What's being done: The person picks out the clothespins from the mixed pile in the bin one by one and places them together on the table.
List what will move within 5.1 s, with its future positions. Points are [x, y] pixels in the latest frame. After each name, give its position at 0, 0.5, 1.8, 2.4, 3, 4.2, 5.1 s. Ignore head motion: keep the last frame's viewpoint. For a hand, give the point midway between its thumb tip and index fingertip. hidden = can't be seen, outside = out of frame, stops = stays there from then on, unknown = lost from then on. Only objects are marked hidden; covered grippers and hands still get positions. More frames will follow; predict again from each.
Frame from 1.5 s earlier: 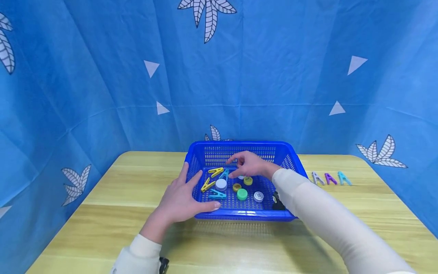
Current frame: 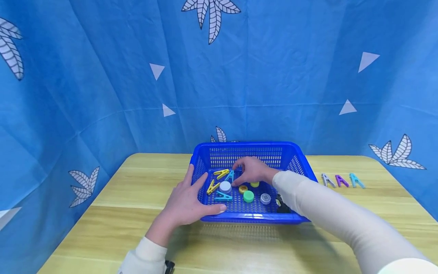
light blue clothespin: [230, 176] [231, 175] [235, 171] [242, 166] [249, 162] [257, 154] [282, 152]
right hand: [233, 178] [235, 176] [238, 172] [245, 168] [252, 164] [261, 154] [285, 154]

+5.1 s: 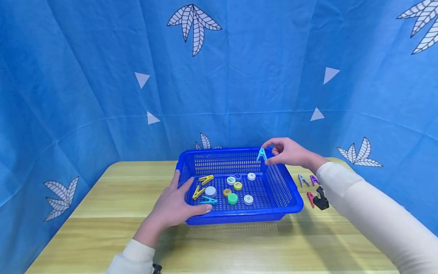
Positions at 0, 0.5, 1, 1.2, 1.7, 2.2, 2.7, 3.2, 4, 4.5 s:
light blue clothespin: [262, 155] [275, 156] [285, 160] [291, 163] [298, 167] [306, 174] [313, 181] [320, 187] [326, 194] [325, 197]
right hand: [265, 156] [277, 157] [287, 161] [292, 164] [299, 168] [307, 175] [313, 182] [320, 186] [325, 193] [326, 195]

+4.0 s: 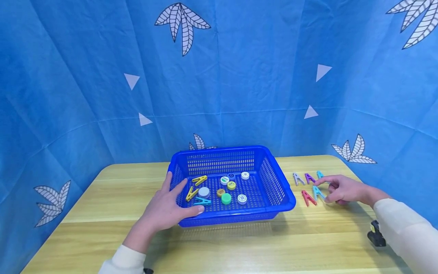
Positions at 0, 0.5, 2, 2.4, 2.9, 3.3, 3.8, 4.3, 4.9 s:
right hand: [320, 192] [321, 194] [317, 183] [306, 174] [289, 165] [277, 163] [265, 159] [255, 157] [241, 158]

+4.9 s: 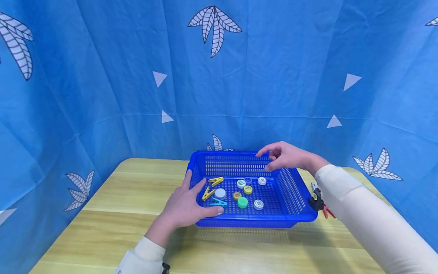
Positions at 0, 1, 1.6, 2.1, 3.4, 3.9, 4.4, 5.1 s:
right hand: [261, 162] [245, 166] [234, 167] [229, 171] [222, 175] [222, 175] [216, 178] [213, 178]

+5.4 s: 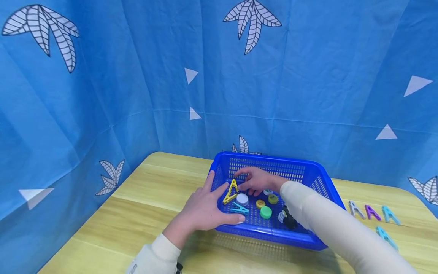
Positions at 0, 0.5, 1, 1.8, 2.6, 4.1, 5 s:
yellow clothespin: [233, 186] [234, 187] [234, 187] [237, 186] [239, 182] [268, 171] [284, 163]
right hand: [237, 182] [236, 185] [236, 187] [238, 187] [240, 182] [267, 172] [282, 165]

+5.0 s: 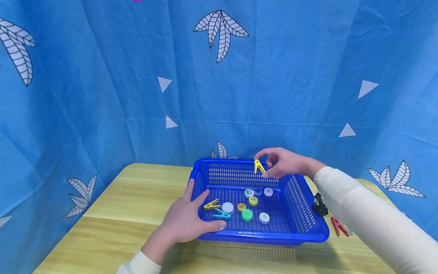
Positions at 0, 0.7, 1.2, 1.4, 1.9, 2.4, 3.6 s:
yellow clothespin: [259, 166] [275, 163] [282, 163] [286, 162] [294, 163] [306, 168] [332, 187]
right hand: [259, 167] [275, 164] [282, 164] [286, 163] [295, 164] [308, 169] [332, 187]

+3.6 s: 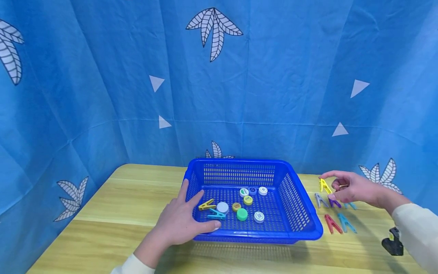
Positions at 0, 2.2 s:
yellow clothespin: [325, 186] [358, 222]
right hand: [325, 186] [356, 221]

